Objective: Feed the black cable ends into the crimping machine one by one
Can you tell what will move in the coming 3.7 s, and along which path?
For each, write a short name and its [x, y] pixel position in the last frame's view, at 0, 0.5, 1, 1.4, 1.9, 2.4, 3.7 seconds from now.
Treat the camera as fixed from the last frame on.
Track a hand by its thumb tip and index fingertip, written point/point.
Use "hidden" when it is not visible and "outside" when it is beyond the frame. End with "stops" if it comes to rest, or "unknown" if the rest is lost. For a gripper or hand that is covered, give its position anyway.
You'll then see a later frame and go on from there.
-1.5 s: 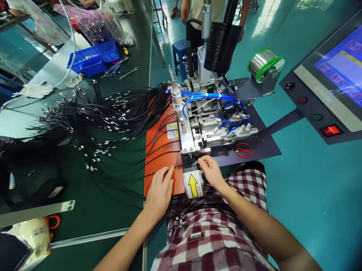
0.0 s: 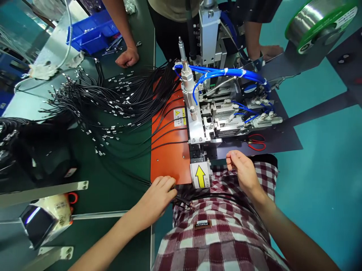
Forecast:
black cable with metal connector: [149, 184] [154, 172] stops
left hand: [171, 194]/[174, 198] [181, 177]/[184, 176] [200, 172]/[201, 173] [200, 165]/[202, 166] [199, 166]/[202, 167] [201, 165]/[203, 170] [201, 161]/[199, 165]
right hand: [231, 152]/[227, 157] [203, 167]/[202, 167] [205, 165]/[203, 166] [207, 156]/[209, 162] [205, 160]/[207, 164] [205, 162]/[205, 168] [201, 166]/[202, 171]

